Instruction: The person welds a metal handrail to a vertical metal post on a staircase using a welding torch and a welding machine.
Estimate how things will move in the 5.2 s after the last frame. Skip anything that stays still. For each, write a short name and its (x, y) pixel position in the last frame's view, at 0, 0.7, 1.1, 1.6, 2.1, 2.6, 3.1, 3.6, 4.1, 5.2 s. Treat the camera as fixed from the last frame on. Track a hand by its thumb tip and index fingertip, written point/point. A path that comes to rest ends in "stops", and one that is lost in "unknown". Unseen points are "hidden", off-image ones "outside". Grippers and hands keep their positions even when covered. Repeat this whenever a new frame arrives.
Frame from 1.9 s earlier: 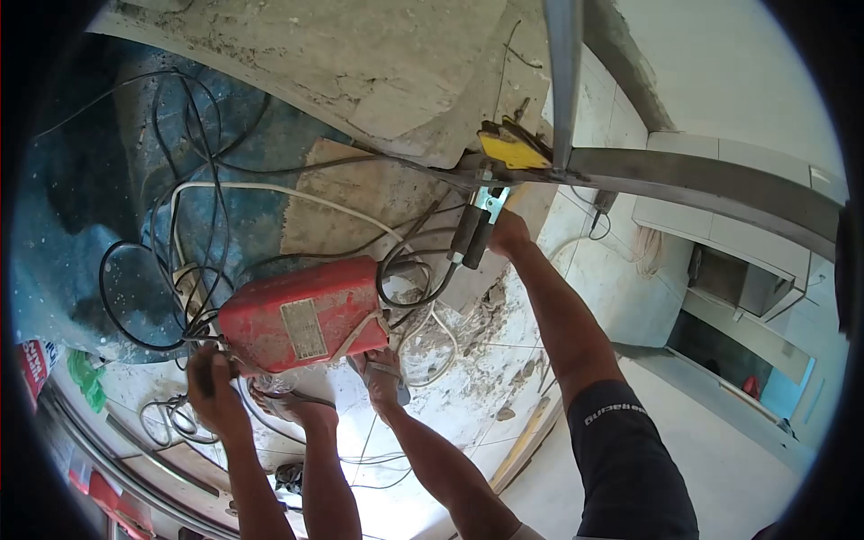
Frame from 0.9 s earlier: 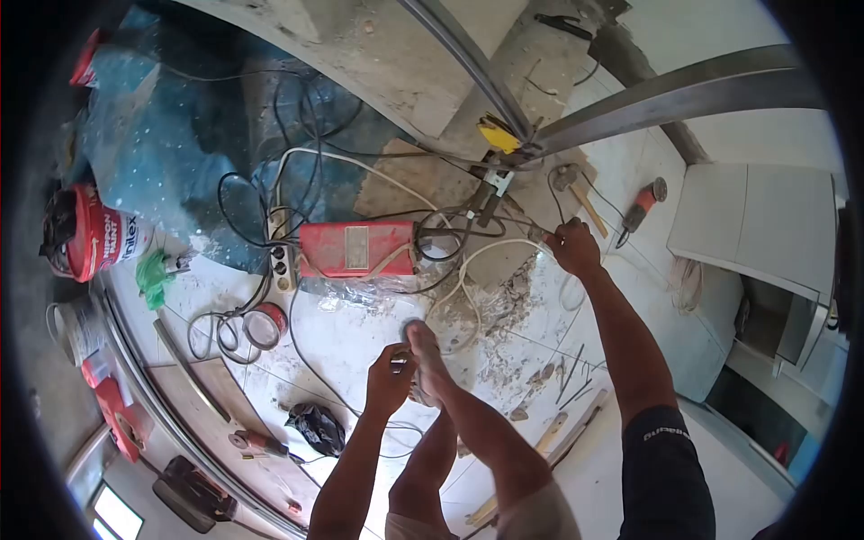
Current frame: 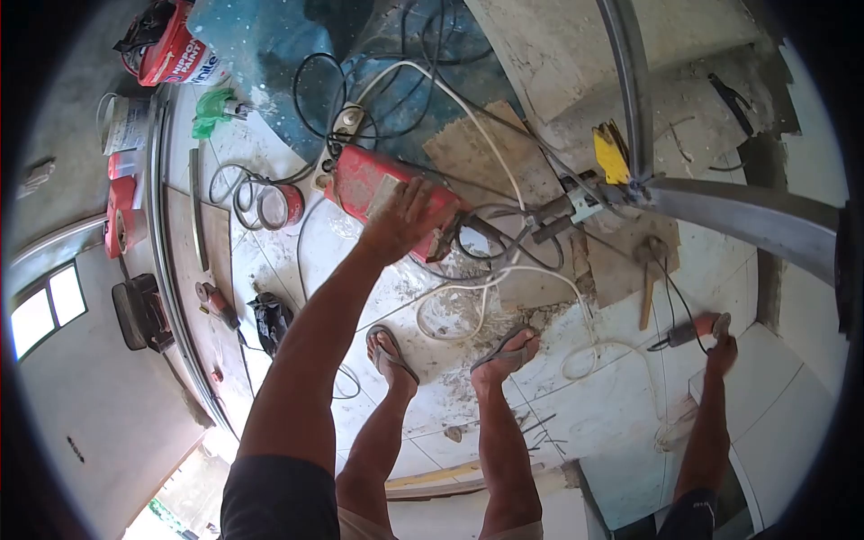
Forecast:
red and black angle grinder with cord: (691, 331) (691, 331) (691, 331) (691, 331) (691, 331) (691, 331) (723, 405) hidden hidden hidden
red welding machine: (389, 200) (399, 223) (398, 220) (388, 199) (388, 199) (388, 199) (388, 199) (388, 199) (388, 199) hidden
left hand: (425, 223)/(455, 200) (430, 252)/(451, 233) (435, 236)/(456, 208) (460, 297)/(450, 244) (564, 492)/(554, 477) (554, 460)/(546, 441) (718, 440)/(703, 427) unknown
right hand: (566, 326)/(567, 322) (679, 299)/(674, 306) (585, 339)/(582, 338) (630, 527)/(626, 529) outside (689, 351)/(692, 360) (720, 443)/(709, 427) unknown

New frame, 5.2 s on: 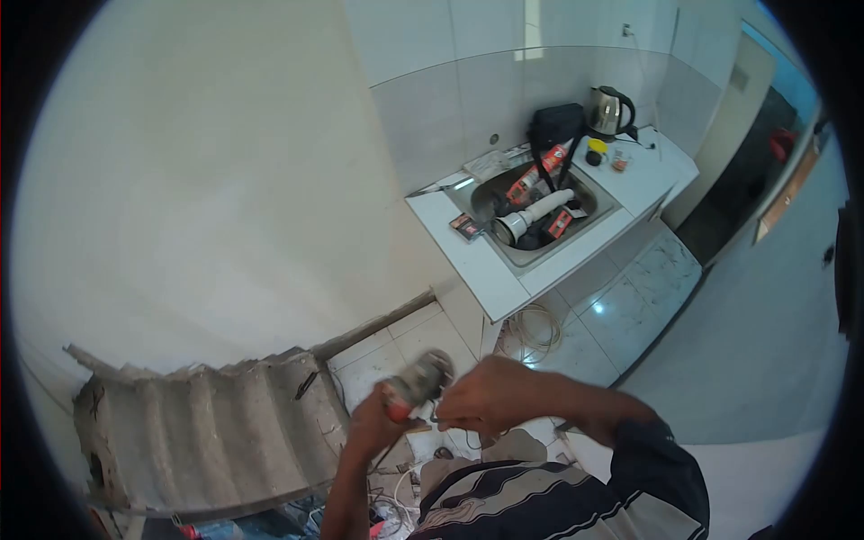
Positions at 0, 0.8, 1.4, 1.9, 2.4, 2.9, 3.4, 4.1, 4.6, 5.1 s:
red and black angle grinder with cord: (409, 391) (436, 443) (488, 445) (504, 388) (589, 340) (598, 277) (626, 220) (686, 190) (696, 171) (691, 147)
left hand: (418, 422)/(383, 383) (414, 469)/(411, 430) (456, 457)/(455, 397) (523, 399)/(515, 386) (599, 312)/(601, 317) (619, 261)/(604, 259) (646, 215)/(629, 201) (693, 170)/(691, 179) (704, 158)/(695, 158) (697, 142)/(689, 141)
right hand: (445, 426)/(447, 416) (421, 413)/(427, 407) (470, 430)/(473, 424) (540, 440)/(539, 440) (573, 413)/(561, 417) (626, 342)/(613, 346) (668, 252)/(674, 263) (698, 226)/(695, 230) (714, 191)/(710, 195) (708, 165)/(709, 171)

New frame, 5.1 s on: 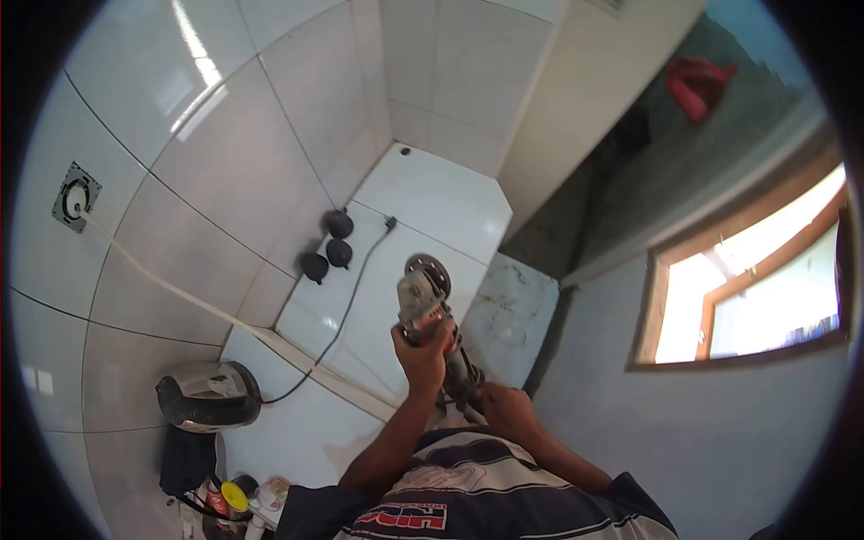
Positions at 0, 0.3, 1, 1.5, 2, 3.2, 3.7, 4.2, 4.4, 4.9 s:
red and black angle grinder with cord: (435, 324) (427, 281) (423, 212) (408, 202) (399, 202) (394, 198) (397, 193) (391, 208) (388, 206) (391, 214)
left hand: (447, 324)/(423, 319) (446, 278)/(412, 284) (445, 205)/(417, 227) (431, 195)/(406, 216) (417, 195)/(397, 221) (405, 190)/(388, 209) (414, 184)/(388, 201) (396, 197)/(380, 216) (391, 195)/(379, 214) (390, 199)/(380, 224)
right hand: (481, 393)/(489, 394) (484, 335)/(482, 334) (477, 257)/(477, 261) (466, 265)/(461, 261) (435, 261)/(435, 261) (453, 241)/(455, 241) (449, 240)/(449, 235) (452, 240)/(450, 229) (446, 230)/(451, 223) (459, 229)/(450, 220)

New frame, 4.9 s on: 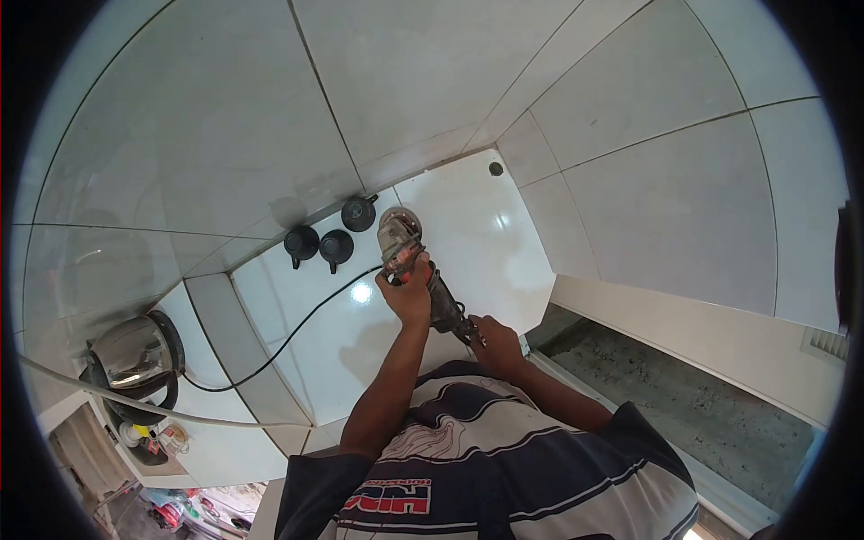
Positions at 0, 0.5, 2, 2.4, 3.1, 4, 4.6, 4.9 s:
left hand: (426, 256)/(396, 265) (427, 268)/(396, 275) (423, 267)/(387, 271) (426, 271)/(392, 272) (418, 269)/(386, 273) (406, 251)/(377, 265) (410, 245)/(377, 265) (409, 245)/(403, 251)
right hand: (473, 341)/(473, 321) (466, 346)/(468, 325) (453, 334)/(455, 327) (444, 324)/(442, 320) (442, 345)/(458, 331) (444, 331)/(444, 304) (449, 315)/(457, 297) (458, 298)/(464, 280)

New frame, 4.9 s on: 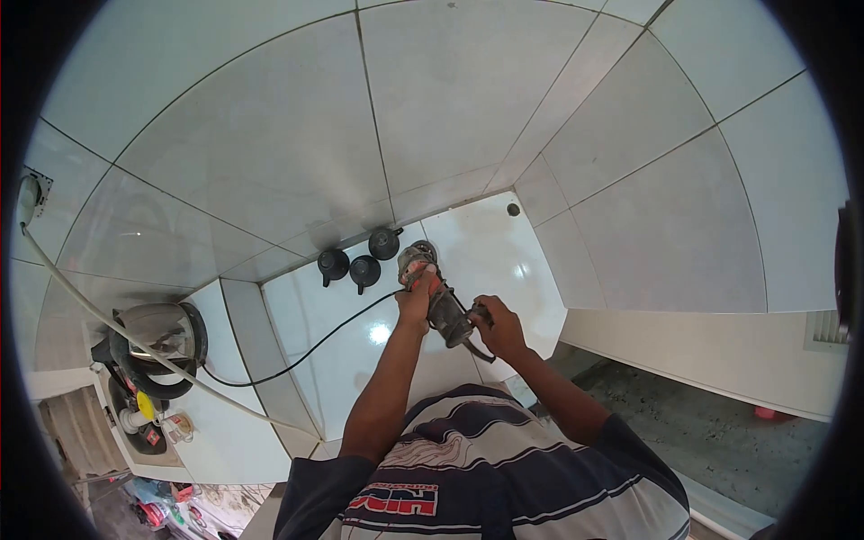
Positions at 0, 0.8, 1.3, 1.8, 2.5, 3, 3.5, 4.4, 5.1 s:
red and black angle grinder with cord: (433, 290) (447, 298) (474, 301) (500, 277) (514, 227) (501, 228) hidden hidden (201, 443)
left hand: (431, 267)/(426, 276) (449, 280)/(444, 287) (482, 288)/(475, 280) (477, 263)/(477, 268) (390, 392)/(385, 386) (343, 472)/(341, 460) (255, 509)/(261, 508) (212, 519)/(217, 520) (115, 467)/(118, 464)
right hand: (473, 318)/(479, 301) (472, 311)/(478, 295) (488, 287)/(488, 290) (489, 277)/(512, 257) (494, 279)/(514, 239) (450, 317)/(466, 290) (322, 470)/(333, 450) (189, 481)/(196, 474) (136, 454)/(144, 449)

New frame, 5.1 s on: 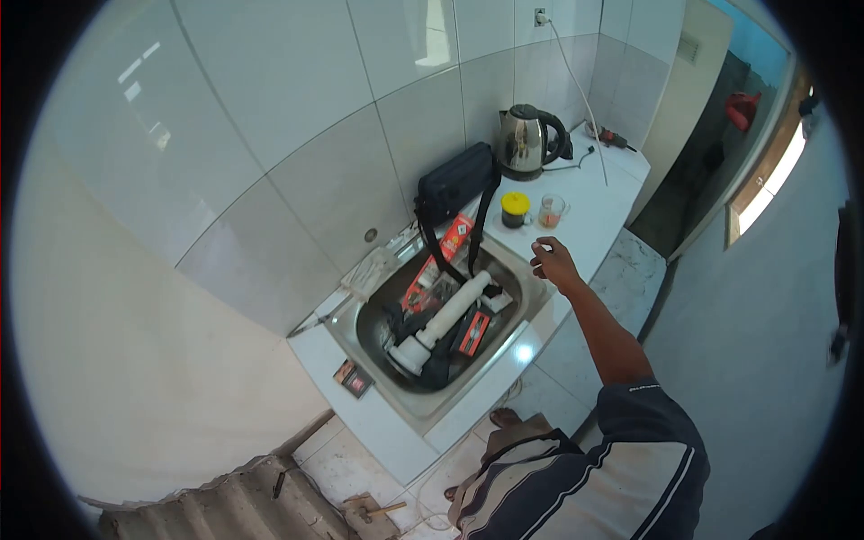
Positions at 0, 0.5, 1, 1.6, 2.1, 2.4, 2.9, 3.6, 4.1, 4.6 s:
glass mug of coffee: (514, 217) (513, 218) (479, 342) (447, 373) (462, 399) (478, 386) (505, 321) (489, 338) (517, 328) (514, 276)
yellow mug lid: (516, 204) (512, 203) (456, 321) (310, 464) (356, 511) (361, 493) (366, 470) (415, 387) (515, 290) (512, 259)
left hand: (320, 534)/(316, 535) (353, 490)/(347, 492) (484, 341)/(452, 306) (308, 516)/(294, 448) (338, 521)/(344, 505) (346, 505)/(351, 489) (352, 479)/(357, 468) (410, 405)/(400, 392) (529, 298)/(506, 282) (482, 332)/(448, 317)
right hand: (530, 247)/(531, 248) (521, 218)/(519, 226) (489, 317)/(487, 325) (488, 354)/(486, 340) (557, 394)/(515, 345) (560, 370)/(541, 324) (607, 294)/(584, 260) (531, 310)/(526, 303) (536, 310)/(536, 319) (526, 262)/(533, 278)

